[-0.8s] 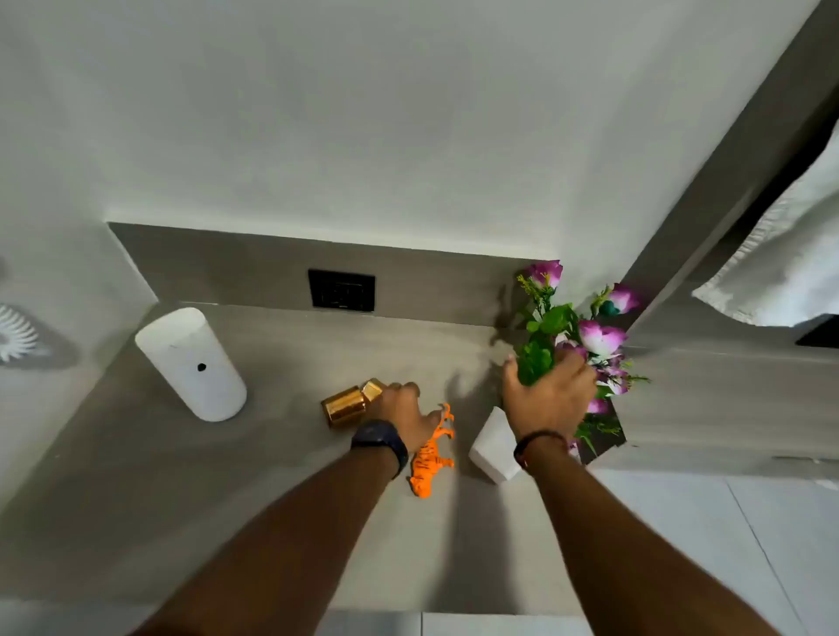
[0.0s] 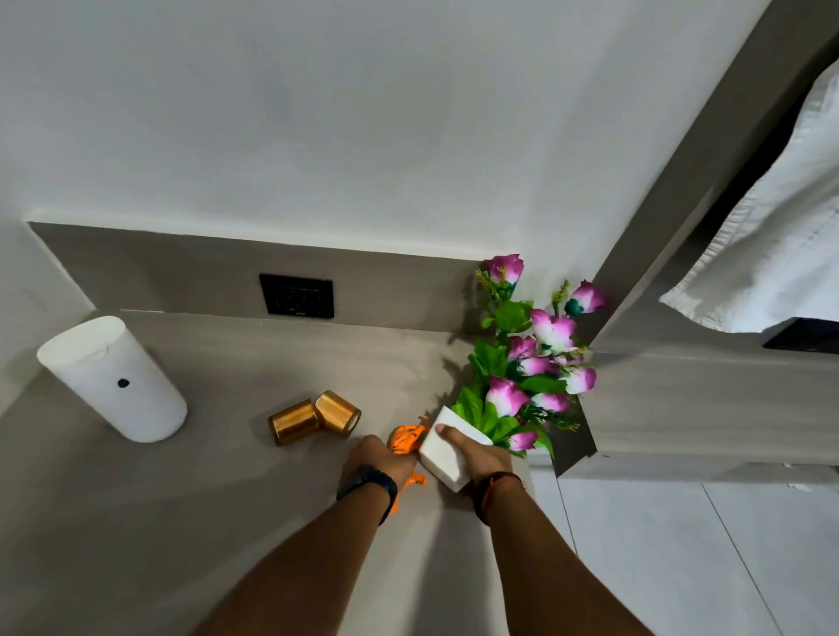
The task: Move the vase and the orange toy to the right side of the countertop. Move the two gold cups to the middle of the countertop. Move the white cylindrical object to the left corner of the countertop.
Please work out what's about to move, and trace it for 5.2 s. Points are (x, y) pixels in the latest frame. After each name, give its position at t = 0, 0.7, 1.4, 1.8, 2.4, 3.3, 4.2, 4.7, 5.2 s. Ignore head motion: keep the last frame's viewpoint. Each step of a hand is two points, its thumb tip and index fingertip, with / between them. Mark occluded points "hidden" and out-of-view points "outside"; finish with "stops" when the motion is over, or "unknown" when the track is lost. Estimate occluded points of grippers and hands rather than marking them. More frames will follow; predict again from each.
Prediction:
white vase with pink flowers: (518, 374) (483, 306) (508, 337) stops
orange toy tiger: (405, 446) (426, 380) (425, 401) stops
gold candle cup: (295, 422) (295, 422) (295, 422) (295, 422) (312, 415) (292, 395) stops
gold candle cup: (337, 413) (337, 413) (337, 413) (337, 413) (330, 408) (341, 394) stops
white cylindrical dispenser: (115, 380) (115, 380) (115, 380) (115, 380) (115, 380) (115, 380) (134, 369) (90, 306) (92, 282)
left hand: (414, 453)/(403, 470) (426, 387)/(413, 377) (432, 406)/(395, 369) (366, 428)/(332, 373) (301, 430)/(295, 401) (301, 417)/(274, 379) (170, 408)/(118, 380) (126, 342)/(70, 318) (123, 321)/(77, 301)
right hand: (431, 426)/(458, 446) (456, 386)/(467, 396) (431, 432)/(497, 428) (385, 433)/(466, 410) (316, 424)/(335, 399) (319, 411)/(358, 376) (168, 462)/(203, 404) (166, 449)/(196, 394) (164, 447)/(194, 391)

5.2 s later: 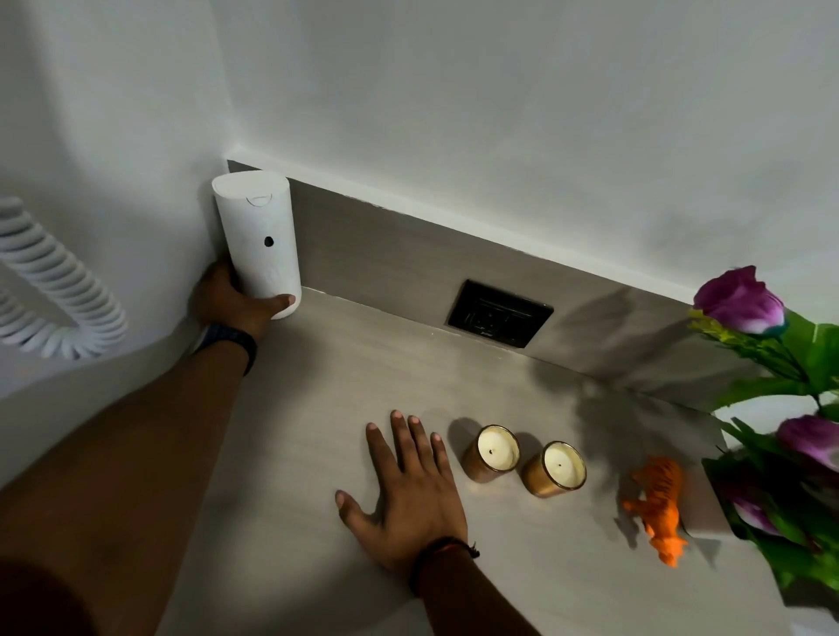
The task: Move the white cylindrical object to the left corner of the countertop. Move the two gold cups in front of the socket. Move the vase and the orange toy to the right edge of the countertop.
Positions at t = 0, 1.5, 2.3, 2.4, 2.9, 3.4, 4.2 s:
white vase with pink flowers: (787, 452) (787, 452) (787, 452) (787, 452) (787, 452) (815, 434) (771, 366)
orange toy tiger: (658, 506) (658, 506) (658, 506) (658, 506) (658, 506) (659, 499) (627, 423)
gold candle cup: (490, 454) (462, 395) (442, 340) stops
gold candle cup: (554, 469) (547, 416) (536, 370) stops
left hand: (294, 300)/(247, 265) (484, 418)/(456, 384) (472, 379)/(423, 319) (484, 393)/(429, 326) (626, 493)/(573, 447) (696, 530)/(628, 481) (655, 446)/(631, 447)
right hand: (341, 488)/(373, 416) (522, 426)/(553, 407) (509, 383)/(562, 366) (517, 389)/(575, 372) (677, 533)/(694, 540) (717, 552)/(776, 528) (678, 476)/(723, 464)

